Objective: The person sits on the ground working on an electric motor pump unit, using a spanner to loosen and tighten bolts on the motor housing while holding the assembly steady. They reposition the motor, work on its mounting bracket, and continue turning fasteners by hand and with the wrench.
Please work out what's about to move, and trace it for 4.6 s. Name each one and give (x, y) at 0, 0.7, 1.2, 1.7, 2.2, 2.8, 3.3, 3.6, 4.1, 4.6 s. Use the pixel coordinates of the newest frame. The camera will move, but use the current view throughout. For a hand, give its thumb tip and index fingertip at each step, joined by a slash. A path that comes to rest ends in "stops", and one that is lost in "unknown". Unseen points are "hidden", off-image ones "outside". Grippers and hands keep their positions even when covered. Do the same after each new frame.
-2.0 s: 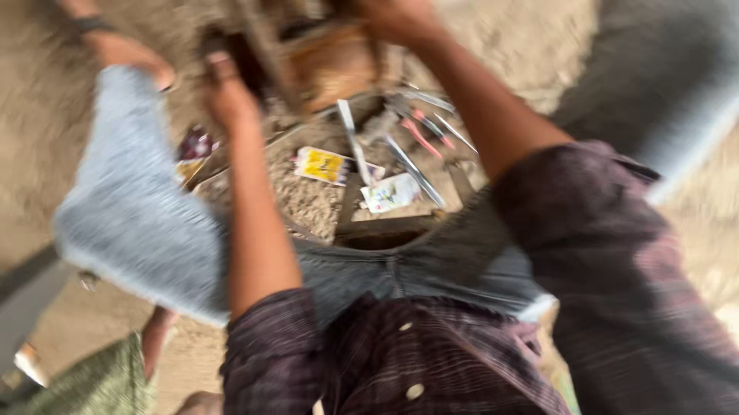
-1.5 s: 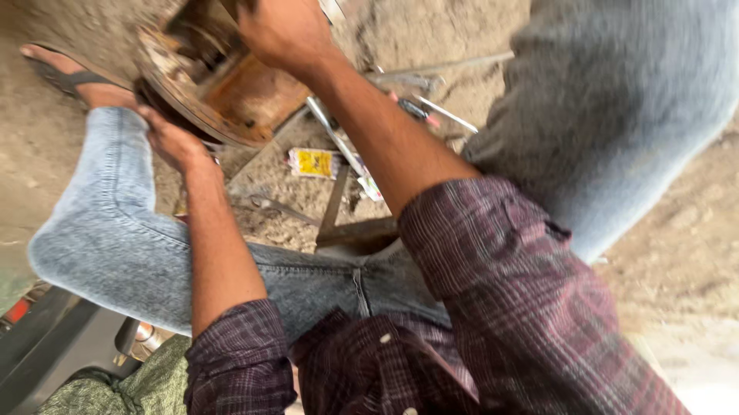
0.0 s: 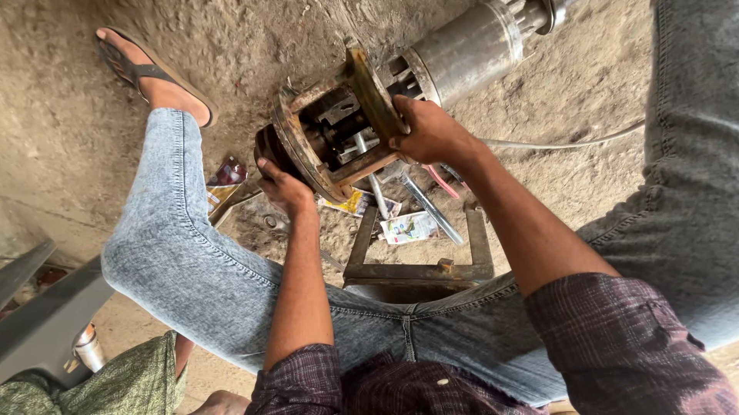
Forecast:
rusty motor pump assembly with steel rotor: (387, 104) (404, 104) (409, 86) (400, 91) (394, 85) (398, 80) (382, 95) (379, 101) (379, 93) (369, 98)
small steel spanner: hidden hidden (402, 162) (402, 162) (402, 162) (402, 162) (402, 162) (402, 162) (402, 162) (418, 144)
left hand: (254, 157)/(256, 173) (267, 169)/(280, 170) (292, 139)/(300, 161) (296, 112)/(289, 130) (305, 133)/(314, 153) (293, 99)/(294, 126) (272, 107)/(272, 126) (261, 104)/(243, 124) (260, 87)/(259, 94) (252, 123)/(263, 112)
right hand: (393, 143)/(391, 122) (415, 154)/(421, 137) (405, 93)/(424, 82) (384, 63)/(418, 67) (369, 63)/(399, 56) (386, 42)/(414, 54) (363, 74)/(395, 75) (366, 70)/(386, 76) (445, 167)/(455, 169) (445, 169)/(472, 146)

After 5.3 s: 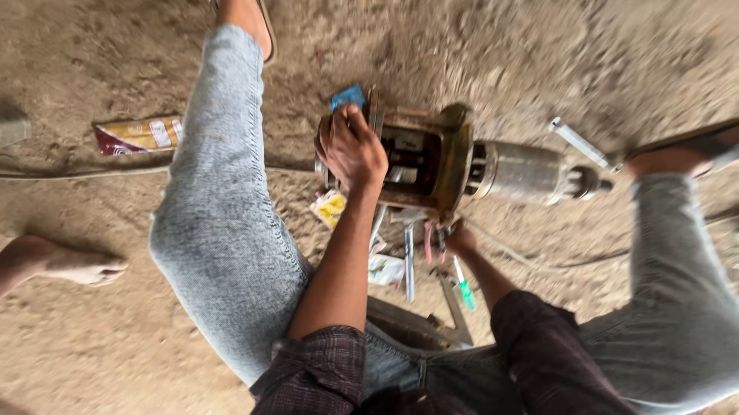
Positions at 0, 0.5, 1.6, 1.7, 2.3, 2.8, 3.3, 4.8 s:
small steel spanner: hidden hidden (453, 159) (442, 152) (429, 142) (417, 149) hidden (397, 138)
left hand: (352, 106)/(351, 106) (351, 93)/(352, 96) (341, 104)/(336, 100) (343, 105)/(340, 101) (345, 109)/(346, 109) (344, 114)/(344, 113) (349, 105)/(351, 107) (361, 105)/(359, 103)
right hand: (428, 220)/(455, 211) (450, 237)/(460, 244) (440, 131)/(442, 124) (433, 120)/(436, 110) (452, 68)/(435, 88) (425, 87)/(420, 87) (419, 116)/(408, 128) (412, 79)/(423, 87)

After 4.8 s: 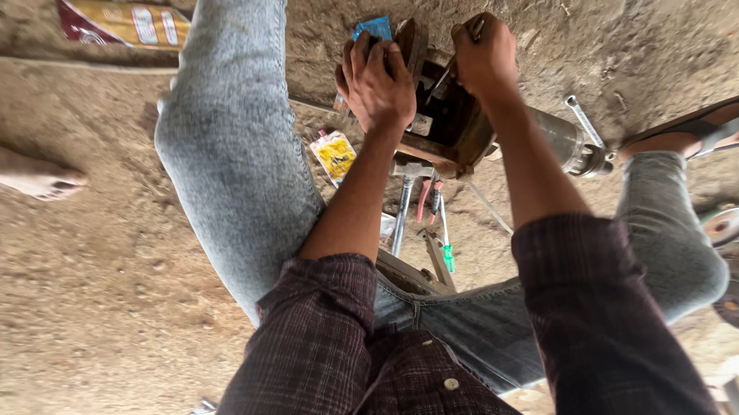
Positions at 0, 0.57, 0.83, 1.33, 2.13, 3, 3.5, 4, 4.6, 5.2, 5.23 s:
small steel spanner: (446, 74) (446, 120) (433, 126) (445, 78) (438, 118) (459, 83) (438, 111) (438, 114) (438, 117) (443, 81) (443, 76)
left hand: (393, 37)/(387, 37) (388, 42)/(386, 44) (392, 43)/(388, 40) (390, 45)/(386, 37) (390, 47)/(388, 44) (384, 55)/(382, 49) (390, 54)/(387, 49) (390, 61)/(388, 53) (391, 59)/(389, 53) (391, 66)/(388, 55) (391, 67)/(387, 54)
right hand: (454, 18)/(461, 30) (458, 122)/(456, 125) (434, 146)/(436, 146) (457, 14)/(459, 40) (452, 118)/(452, 132) (478, 35)/(475, 56) (443, 107)/(442, 132) unknown

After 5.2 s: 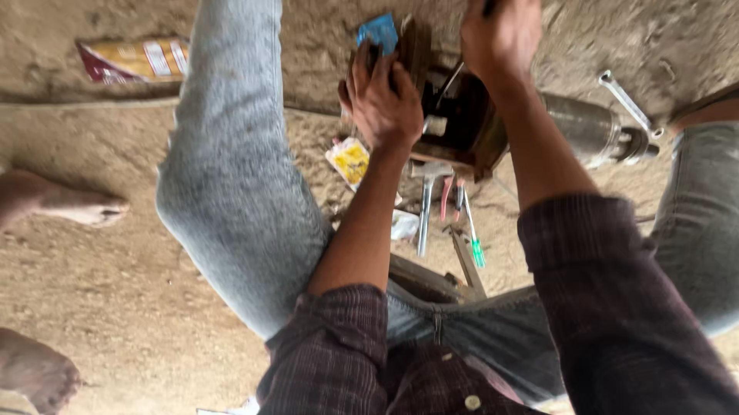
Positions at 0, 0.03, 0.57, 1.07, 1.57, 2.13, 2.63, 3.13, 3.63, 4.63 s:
rusty motor pump assembly with steel rotor: (492, 121) (493, 118) (501, 113) (510, 116) (499, 120) (510, 113) (505, 115) (496, 120) stops
small steel spanner: (454, 76) (453, 71) (457, 96) (457, 87) (457, 77) (442, 108) (441, 116) (450, 68) (460, 109) (462, 109)
left hand: (396, 66)/(392, 53) (396, 67)/(392, 53) (395, 64)/(393, 51) (393, 65)/(391, 55) (387, 71)/(386, 59) (390, 63)/(390, 56) (392, 65)/(391, 54) (388, 72)/(387, 59) (392, 67)/(390, 55) (379, 70)/(383, 61)
right hand: outside outside (472, 56)/(480, 77) (441, 82)/(448, 100) outside/(477, 0) (457, 103)/(460, 123) (449, 112)/(462, 136) outside (480, 67)/(482, 97) (468, 99)/(472, 130)

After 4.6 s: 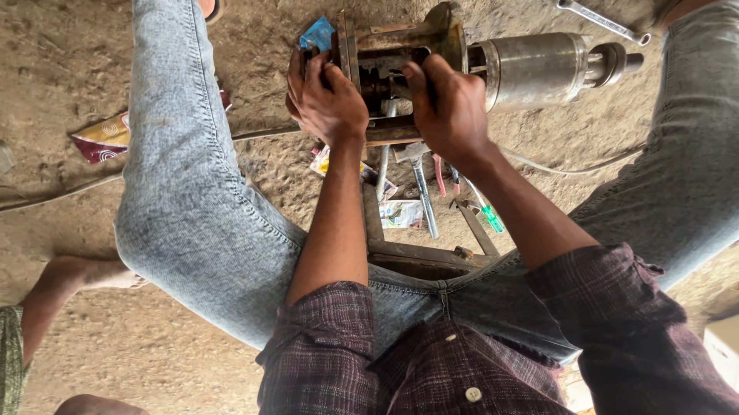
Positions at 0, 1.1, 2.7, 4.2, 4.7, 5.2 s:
small steel spanner: (406, 78) (397, 72) (390, 67) hidden hidden (391, 48)
right hand: (408, 66)/(425, 95) (386, 7)/(411, 28) (376, 31)/(397, 27) unknown

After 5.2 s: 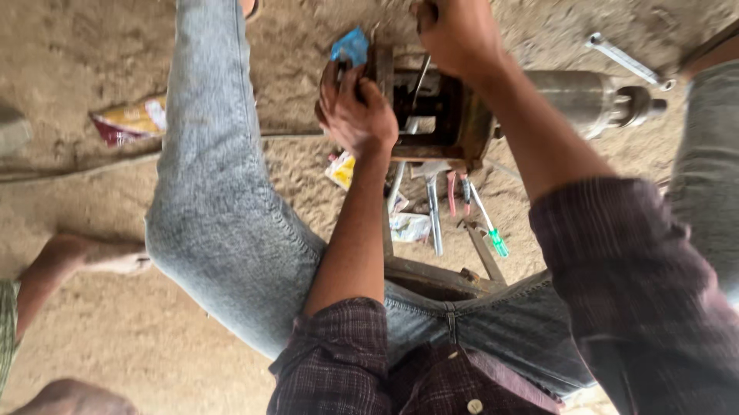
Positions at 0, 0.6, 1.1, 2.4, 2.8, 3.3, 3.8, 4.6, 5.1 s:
small steel spanner: (424, 71) (425, 73) (427, 74) hidden (428, 100) (429, 80) (429, 93) (428, 115) hidden
right hand: (421, 0)/(429, 4) (411, 113)/(423, 123) (422, 9)/(433, 5) unknown

